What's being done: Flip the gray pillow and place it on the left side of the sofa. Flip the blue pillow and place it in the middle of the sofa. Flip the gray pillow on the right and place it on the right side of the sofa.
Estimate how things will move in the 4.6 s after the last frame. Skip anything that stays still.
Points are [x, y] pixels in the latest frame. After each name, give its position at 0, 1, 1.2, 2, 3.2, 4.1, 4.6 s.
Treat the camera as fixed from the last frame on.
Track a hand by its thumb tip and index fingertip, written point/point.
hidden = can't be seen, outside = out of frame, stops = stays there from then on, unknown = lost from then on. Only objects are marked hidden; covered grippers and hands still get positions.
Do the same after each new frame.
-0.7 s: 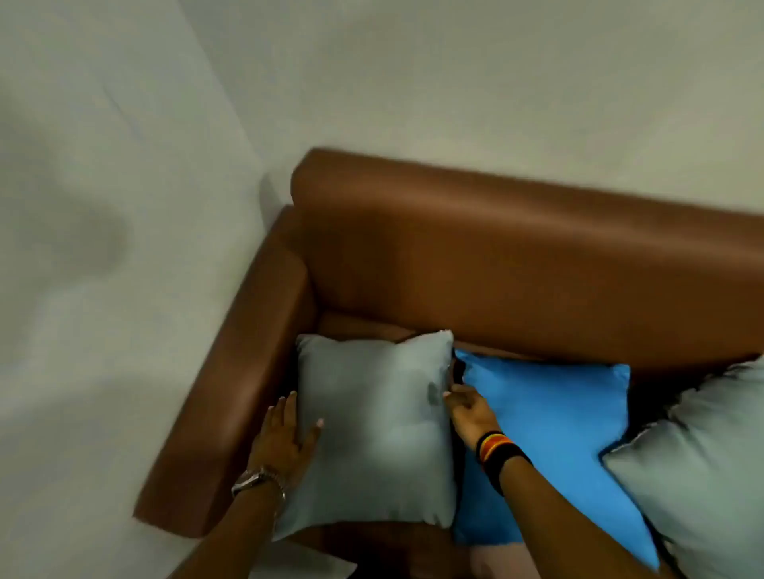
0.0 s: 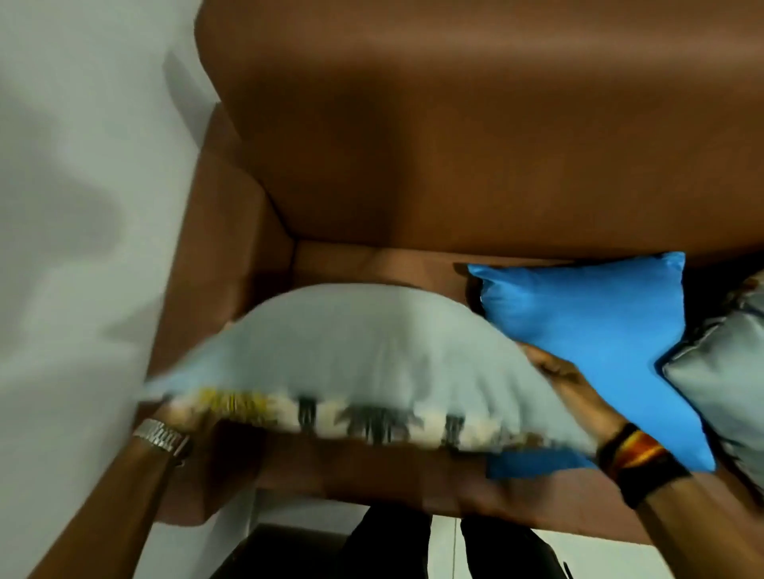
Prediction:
gray and cream floral pillow: [370, 370] [372, 235] [359, 255] stops
blue patterned pillow: [591, 352] [591, 352] [591, 352] [654, 372] [562, 242] stops
gray and cream floral pillow: [731, 382] [731, 382] [731, 382] [731, 382] [742, 372] outside outside
left hand: [253, 328]/[270, 328] [350, 262]/[292, 243] [398, 301]/[343, 296] [489, 379]/[468, 370] outside outside outside
right hand: [512, 376]/[490, 353] [445, 249]/[470, 224] [561, 306]/[574, 291] outside outside outside outside

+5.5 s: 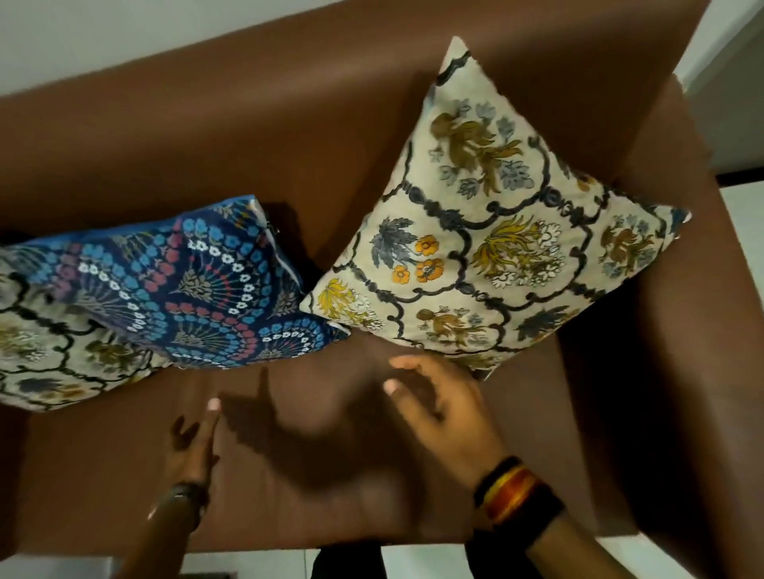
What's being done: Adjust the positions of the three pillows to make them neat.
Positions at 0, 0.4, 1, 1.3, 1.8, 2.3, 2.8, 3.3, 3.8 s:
gray and cream floral pillow: [60, 352] [60, 352] [60, 352] [60, 352] [60, 352] [8, 306] outside outside outside
blue patterned pillow: [191, 286] [214, 274] [183, 271] [197, 271] [193, 285] [193, 285] [193, 285] [193, 285] [182, 278]
left hand: [217, 403]/[191, 412] [183, 323]/[140, 317] [155, 326]/[186, 350] [166, 321]/[221, 336] outside/[12, 426] outside/[14, 358] outside/[18, 361] [62, 405]/[116, 399] [134, 318]/[192, 318]
right hand: [390, 381]/[389, 364] [246, 297]/[305, 295] [131, 279]/[217, 241] [173, 263]/[245, 229] [54, 405]/[107, 387] outside outside [27, 314]/[61, 287] [144, 274]/[228, 237]

